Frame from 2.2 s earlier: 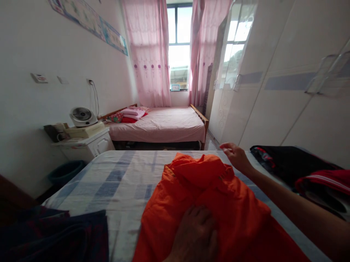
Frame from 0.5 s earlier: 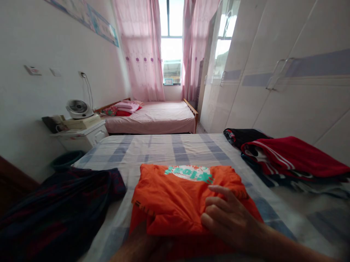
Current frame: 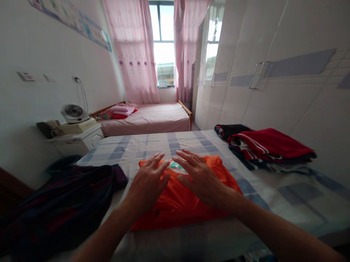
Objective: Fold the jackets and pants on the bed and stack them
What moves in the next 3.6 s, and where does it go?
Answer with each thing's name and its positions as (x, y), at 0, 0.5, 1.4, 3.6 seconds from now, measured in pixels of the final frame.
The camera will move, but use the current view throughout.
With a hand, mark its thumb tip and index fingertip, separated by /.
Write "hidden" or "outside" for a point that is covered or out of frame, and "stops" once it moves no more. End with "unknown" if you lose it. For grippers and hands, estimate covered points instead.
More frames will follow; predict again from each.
orange jacket with green and white print: (183, 193) (185, 193) (191, 191) (252, 128)
dark navy and red plaid jacket: (66, 205) (66, 205) (66, 205) (86, 206)
left hand: (173, 179)/(173, 164) (164, 182)/(155, 170) (160, 179)/(156, 171) (47, 193)/(54, 191)
right hand: (178, 178)/(172, 161) (203, 168)/(210, 159) (184, 168)/(185, 166) (209, 159)/(208, 145)

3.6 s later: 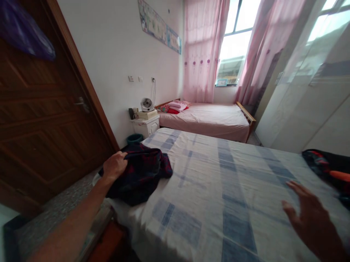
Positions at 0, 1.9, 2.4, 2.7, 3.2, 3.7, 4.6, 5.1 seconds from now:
dark navy and red plaid jacket: (139, 173) hidden outside (262, 190) (232, 184) (235, 180) (195, 189) (177, 178)
left hand: (128, 158)/(131, 158) (216, 177)/(226, 155) (227, 158)/(223, 165) (166, 107)/(171, 114) (219, 169)/(213, 166) (231, 156)/(227, 162) unknown

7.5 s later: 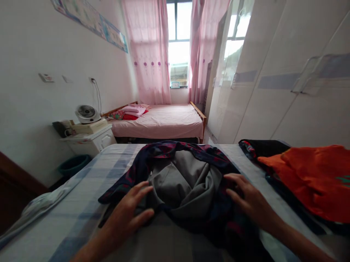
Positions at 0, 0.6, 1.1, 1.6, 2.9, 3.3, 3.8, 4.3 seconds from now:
dark navy and red plaid jacket: (183, 186) (182, 175) (191, 214) (189, 209) (195, 200) (196, 207) (191, 205) (188, 195)
left hand: (149, 205)/(153, 186) (149, 193)/(158, 192) unknown
right hand: (228, 186)/(223, 176) (238, 188)/(228, 183) unknown

